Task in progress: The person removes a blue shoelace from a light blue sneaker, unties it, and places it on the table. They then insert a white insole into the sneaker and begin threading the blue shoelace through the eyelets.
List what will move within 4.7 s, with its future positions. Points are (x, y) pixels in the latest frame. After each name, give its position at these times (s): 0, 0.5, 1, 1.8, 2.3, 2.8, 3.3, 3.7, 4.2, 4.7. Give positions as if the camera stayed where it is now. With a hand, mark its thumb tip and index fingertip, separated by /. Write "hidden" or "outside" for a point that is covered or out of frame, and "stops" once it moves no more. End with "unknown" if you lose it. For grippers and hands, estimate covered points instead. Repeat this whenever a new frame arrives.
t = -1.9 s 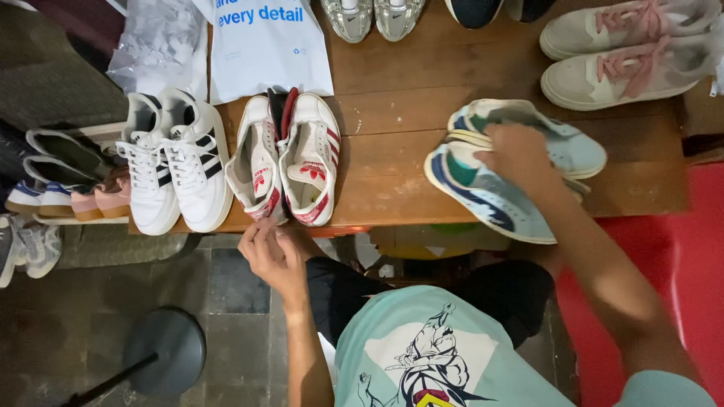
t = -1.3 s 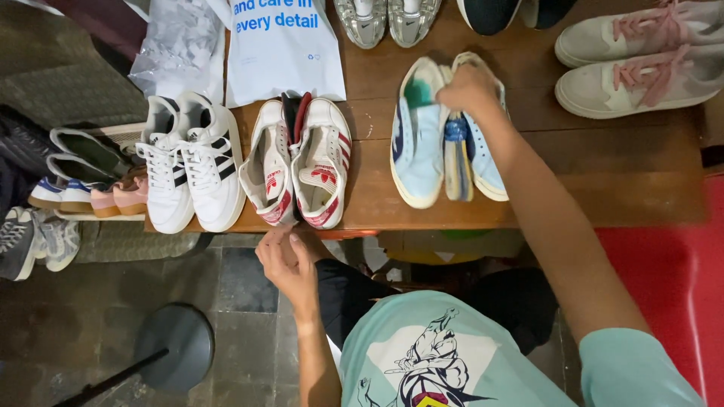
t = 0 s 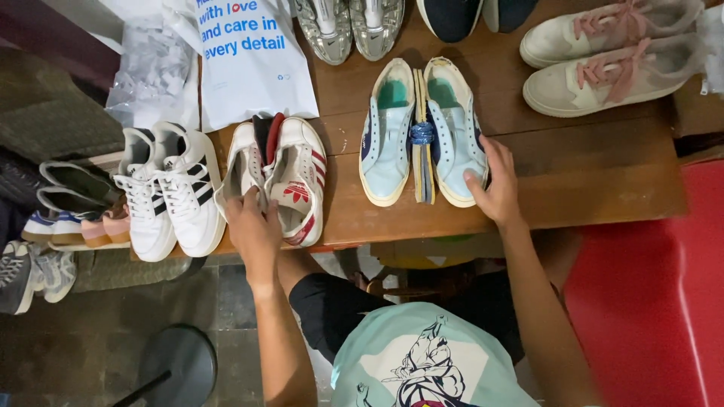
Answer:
light blue sneaker: (455, 132) (453, 133) (445, 138) (440, 140) (439, 140) (437, 120) (430, 116) (427, 118) (446, 110) (447, 119)
cream insole: (428, 136) (428, 136) (428, 136) (419, 110) (401, 133) (335, 184) (349, 205) (359, 211) (385, 204) (394, 204)
cream insole: (417, 136) (417, 136) (417, 136) (411, 109) (390, 129) hidden hidden hidden hidden hidden
blue patterned shoelace: (423, 133) (423, 133) (423, 133) (410, 130) (397, 134) (334, 196) (349, 215) (357, 220) (381, 212) (390, 209)
blue patterned shoelace: (423, 133) (423, 133) (423, 133) (410, 130) (397, 134) (334, 196) (349, 215) (357, 220) (381, 212) (390, 209)
left hand: (273, 201)/(254, 187) (408, 195)/(371, 151) (397, 191)/(364, 145) (419, 146)/(398, 125) (397, 143)/(381, 131) (331, 209)/(307, 192) (340, 224)/(320, 208) (345, 230)/(335, 212) (366, 221)/(358, 200) (374, 214)/(350, 179)
right hand: (467, 173)/(482, 138) (453, 186)/(475, 140) (433, 193)/(464, 148) (422, 192)/(456, 150) (416, 203)/(457, 150) (404, 191)/(447, 141) (395, 193)/(439, 135) (430, 101)/(443, 94) (455, 96)/(465, 95) (442, 139)/(441, 108)

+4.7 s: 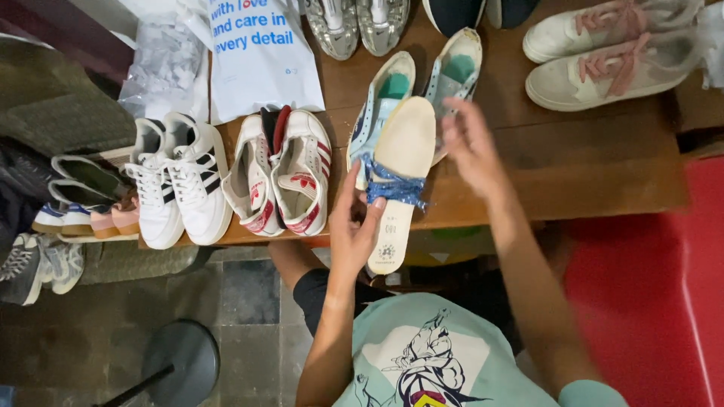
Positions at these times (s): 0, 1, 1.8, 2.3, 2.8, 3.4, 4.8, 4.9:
cream insole: (399, 183) (440, 166) (374, 161) (440, 217) (372, 155) (440, 216) (427, 202) (417, 208)
blue patterned shoelace: (395, 188) (432, 162) (373, 164) (424, 219) (476, 154) (417, 220) (409, 204) (410, 208)
blue patterned shoelace: (395, 188) (432, 162) (370, 163) (424, 219) (365, 155) (417, 220) (409, 204) (410, 208)
left hand: (380, 199)/(356, 164) (404, 212)/(400, 186) (345, 204)/(344, 185) (377, 223)/(387, 208) (321, 177)/(330, 165) (360, 206)/(381, 206) (358, 204)/(375, 196) (357, 208)/(371, 200)
right hand: (446, 126)/(446, 97) (440, 167)/(446, 159) (489, 166)/(498, 144) (406, 200)/(396, 163) (507, 151)/(496, 132) (435, 192)/(402, 158) (445, 160)/(430, 151) (456, 141)/(445, 140)

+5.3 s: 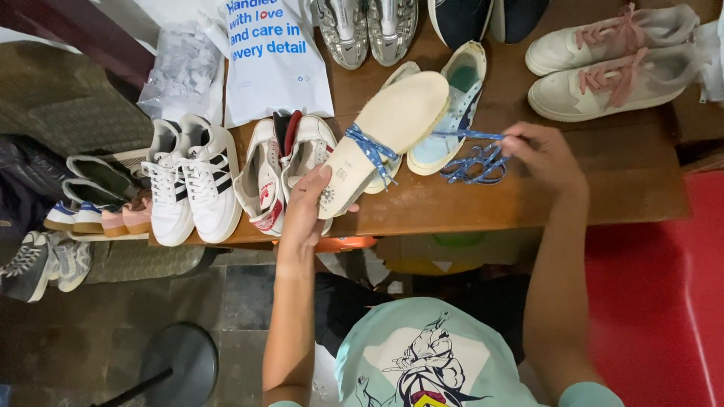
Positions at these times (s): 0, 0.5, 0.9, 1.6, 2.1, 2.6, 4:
cream insole: (380, 140) (429, 160) (402, 174) (301, 140) (317, 146) (360, 143) (409, 209)
cream insole: hidden hidden hidden (318, 149) (335, 155) (377, 150) hidden
blue patterned shoelace: (469, 153) (412, 172) (438, 158) (467, 156) (456, 164) (413, 195) (423, 169)
blue patterned shoelace: (475, 165) (412, 173) (479, 170) (475, 166) (460, 170) (414, 200) hidden
left hand: (331, 168)/(342, 160) (365, 182)/(381, 175) (344, 190)/(358, 182) (261, 185)/(281, 191) (276, 187)/(296, 190) (320, 182)/(336, 188) (395, 195)/(415, 176)
right hand: (501, 141)/(499, 145) (419, 177)/(416, 155) (476, 112)/(466, 114) (499, 134)/(498, 130) (453, 181)/(464, 154) (421, 203)/(418, 180) (418, 236)/(420, 189)

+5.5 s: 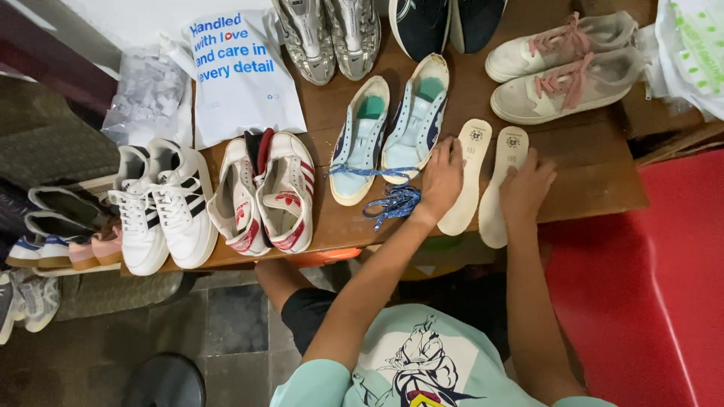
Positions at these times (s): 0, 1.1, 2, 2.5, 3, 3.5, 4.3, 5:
cream insole: (465, 177) (450, 191) stops
blue patterned shoelace: (393, 200) (374, 199) (346, 212) (356, 222) (296, 256) (264, 230) (280, 182) (323, 220)
left hand: (466, 158)/(457, 139) (386, 207)/(396, 201) (368, 188)/(370, 189) (370, 208)/(362, 198) (372, 175)/(392, 176) (308, 195)/(320, 195) (244, 194)/(247, 181) (315, 142)/(333, 132)
right hand: (515, 168)/(533, 150) (460, 161)/(464, 143) (379, 184)/(377, 185) (432, 119)/(423, 119) (391, 157)/(383, 162) (399, 165)/(387, 161) (416, 115)/(401, 114) (406, 164)/(396, 176)

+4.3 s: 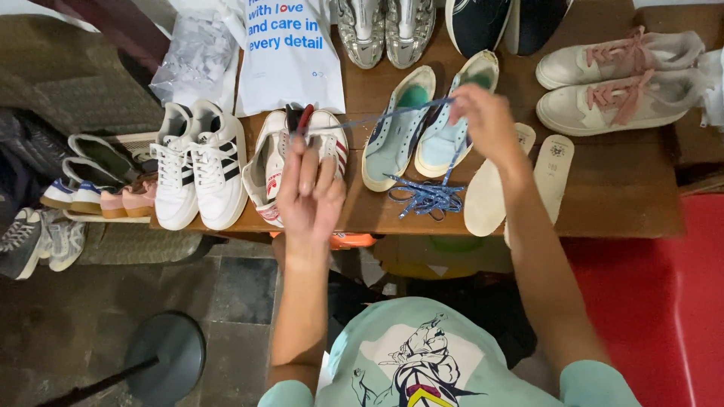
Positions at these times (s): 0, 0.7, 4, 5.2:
blue patterned shoelace: (385, 115) (407, 145) (499, 94) (480, 146)
left hand: (291, 158)/(297, 145) (365, 116)/(383, 109) (344, 146)/(347, 161) (387, 155)/(398, 151)
right hand: (463, 106)/(447, 103) (450, 151)/(437, 162) (695, 27)/(689, 20) (394, 144)/(390, 147)

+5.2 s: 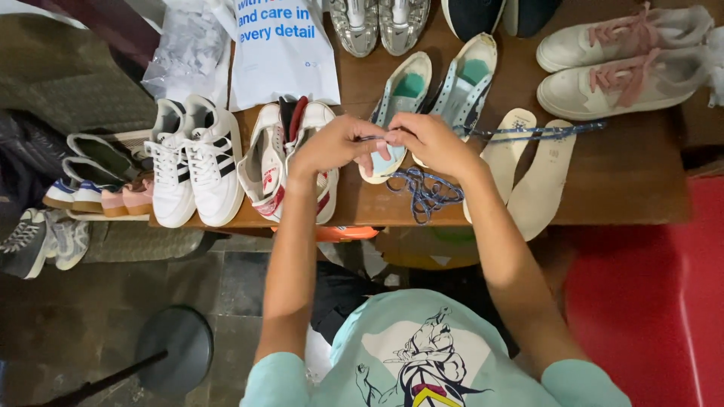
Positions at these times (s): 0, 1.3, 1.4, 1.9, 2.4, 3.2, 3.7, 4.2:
left hand: (385, 145)/(397, 140) (379, 132)/(380, 116) (378, 132)/(380, 116) (384, 138)/(383, 118) (393, 142)/(394, 126) (404, 144)/(415, 138) (406, 147)/(418, 142) (371, 141)/(385, 137)
right hand: (392, 133)/(388, 136) (409, 156)/(398, 155) (409, 157)/(398, 155) (408, 161)/(400, 165) (403, 154)/(397, 164) (406, 155)/(405, 168) (402, 156)/(403, 161) (409, 159)/(403, 165)

